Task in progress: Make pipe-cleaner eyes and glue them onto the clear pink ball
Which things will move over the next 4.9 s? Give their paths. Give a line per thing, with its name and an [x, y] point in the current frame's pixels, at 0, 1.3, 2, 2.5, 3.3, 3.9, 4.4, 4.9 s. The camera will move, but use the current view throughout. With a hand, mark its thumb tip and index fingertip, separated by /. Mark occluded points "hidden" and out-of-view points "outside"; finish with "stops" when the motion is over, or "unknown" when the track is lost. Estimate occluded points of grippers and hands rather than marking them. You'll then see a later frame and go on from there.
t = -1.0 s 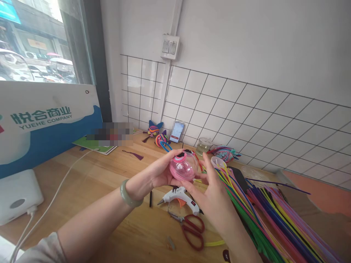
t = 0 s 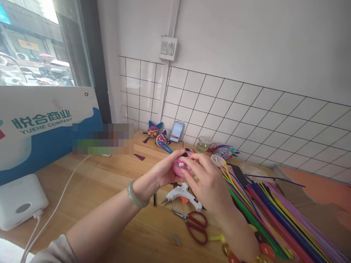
clear pink ball with pipe-cleaner eyes and blue loop: [182, 165] [172, 150] [175, 151] [174, 153] [187, 162] [192, 164] [205, 163] [201, 173]
white hot glue gun: [181, 194] [179, 194] [214, 169] [207, 170] [233, 160] [223, 163] [228, 159] [223, 160]
left hand: [185, 151]/[190, 159] [169, 136]/[179, 143] [170, 137]/[181, 142] [172, 140]/[179, 144] [186, 152]/[194, 153] [189, 154]/[197, 154] [201, 178]/[203, 146] [189, 154]/[194, 152]
right hand: [187, 169]/[180, 160] [182, 193]/[192, 202] [217, 173]/[209, 180] [203, 177]/[205, 197] [223, 163]/[224, 157] [208, 166]/[211, 159] [219, 162]/[218, 151] [214, 169]/[211, 156]

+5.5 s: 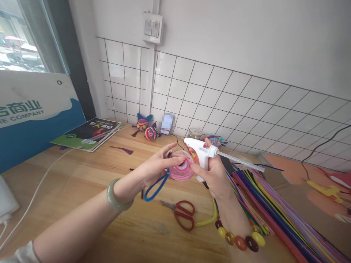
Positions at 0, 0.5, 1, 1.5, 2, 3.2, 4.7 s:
clear pink ball with pipe-cleaner eyes and blue loop: [182, 165] [181, 163] [175, 150] [175, 150] [179, 157] [170, 149] [171, 149]
white hot glue gun: [202, 151] [202, 151] [234, 159] [213, 155] [218, 153] [202, 165] [201, 167]
left hand: [183, 158]/[178, 143] [184, 159]/[177, 140] [163, 137]/[175, 135] [170, 142]/[171, 132] [180, 154]/[177, 137] [162, 137]/[170, 131] [162, 138]/[171, 133]
right hand: [192, 162]/[207, 139] [189, 163]/[209, 138] [223, 165]/[214, 168] [220, 159]/[207, 157] [222, 155]/[211, 153] [199, 171]/[194, 182] [195, 175]/[198, 191]

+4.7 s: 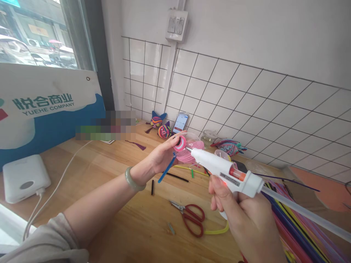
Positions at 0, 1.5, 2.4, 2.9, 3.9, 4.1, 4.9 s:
clear pink ball with pipe-cleaner eyes and blue loop: [186, 149] [186, 149] [184, 146] [171, 138] [193, 162] [195, 164] [194, 165]
white hot glue gun: [226, 173] [227, 175] [235, 164] [196, 186] [172, 199] stops
left hand: [178, 137]/[187, 132] [179, 138]/[188, 133] [176, 133]/[186, 133] [171, 128]/[172, 126] [197, 155]/[192, 141] [201, 159]/[193, 142] [200, 161]/[191, 141]
right hand: [214, 180]/[215, 198] [213, 182]/[220, 205] [243, 166]/[225, 174] [203, 185]/[199, 196] [202, 166]/[204, 151] [200, 168]/[200, 151] [198, 169]/[195, 152]

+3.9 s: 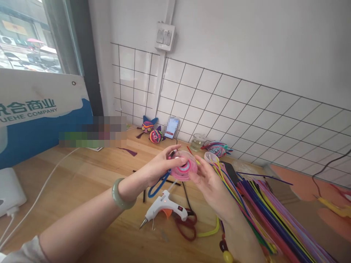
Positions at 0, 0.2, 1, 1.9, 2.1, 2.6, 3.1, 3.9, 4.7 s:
left hand: [186, 159]/[182, 146] [190, 164]/[183, 146] stops
right hand: [192, 170]/[194, 155] [190, 172]/[190, 155] [188, 173]/[185, 156] [190, 173]/[188, 154] stops

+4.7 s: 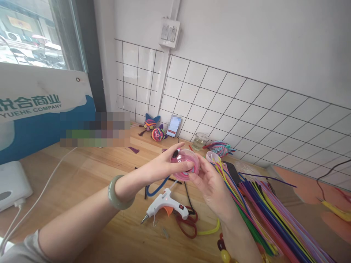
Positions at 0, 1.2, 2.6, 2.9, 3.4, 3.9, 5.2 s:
clear pink ball with pipe-cleaner eyes and blue loop: [185, 164] [191, 158] [188, 156] [188, 158] [182, 159] [179, 159] [179, 160]
left hand: [193, 164]/[185, 143] [170, 130]/[181, 135] [180, 154]/[191, 146] [179, 157]/[190, 145] [173, 159]/[183, 145] [170, 160]/[182, 143] [170, 160]/[182, 142]
right hand: [191, 171]/[190, 153] [202, 163]/[195, 147] [198, 169]/[215, 149] [191, 171]/[201, 153] [182, 174]/[200, 155] [178, 176]/[189, 152] [177, 175]/[189, 154]

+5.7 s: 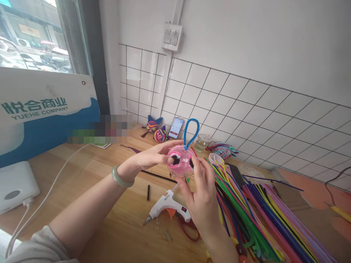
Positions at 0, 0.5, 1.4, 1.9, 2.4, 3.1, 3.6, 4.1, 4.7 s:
clear pink ball with pipe-cleaner eyes and blue loop: [182, 161] [183, 160] [184, 162] [181, 164] [176, 159] [169, 149] [167, 149] [170, 152] [172, 155]
white hot glue gun: [167, 204] [167, 204] [167, 204] [167, 204] [167, 204] [165, 202] [194, 179] [213, 162] [206, 168]
left hand: [174, 161]/[185, 143] [177, 158]/[186, 145] [182, 153]/[194, 156] [176, 138]/[190, 159] [176, 143]/[182, 148] [164, 131]/[174, 139] [165, 131]/[172, 140] [167, 132]/[178, 143] [174, 137]/[181, 148]
right hand: [180, 177]/[192, 155] [181, 175]/[206, 152] [185, 171]/[204, 150] [183, 177]/[199, 150] [192, 168]/[196, 157] [172, 210]/[174, 211] [200, 184]/[195, 188] [210, 168]/[206, 176] [202, 175]/[202, 165]

